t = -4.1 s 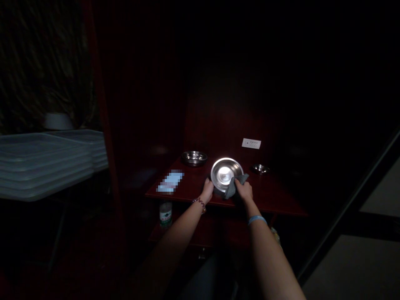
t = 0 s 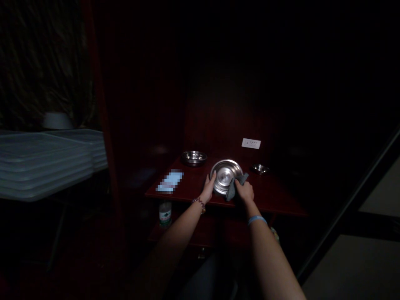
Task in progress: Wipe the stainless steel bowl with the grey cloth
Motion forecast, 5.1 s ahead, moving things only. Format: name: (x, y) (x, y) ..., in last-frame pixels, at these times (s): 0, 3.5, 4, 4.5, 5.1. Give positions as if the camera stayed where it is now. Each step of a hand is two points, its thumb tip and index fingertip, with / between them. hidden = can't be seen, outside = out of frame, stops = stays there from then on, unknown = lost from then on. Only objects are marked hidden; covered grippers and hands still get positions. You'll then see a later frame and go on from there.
grey cloth: (233, 189) (236, 180) (230, 179) (226, 182) (237, 180)
right hand: (236, 180)/(239, 185) (224, 188)/(229, 178) (219, 187)/(218, 179) (228, 191)/(223, 189) (228, 187)/(230, 179)

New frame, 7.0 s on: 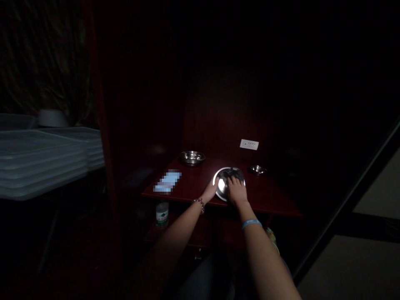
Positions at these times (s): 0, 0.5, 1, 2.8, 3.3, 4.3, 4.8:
stainless steel bowl: hidden (227, 182) (225, 180) (221, 176) (223, 177) (226, 178) (226, 180)
grey cloth: (232, 176) (234, 180) (223, 182) (233, 178) (240, 182) stops
right hand: (230, 187)/(228, 178) (226, 189)/(228, 190) (219, 198)/(218, 188) (240, 186)/(237, 183) (239, 179)/(240, 182) (233, 181)/(243, 182) (233, 182)/(246, 175)

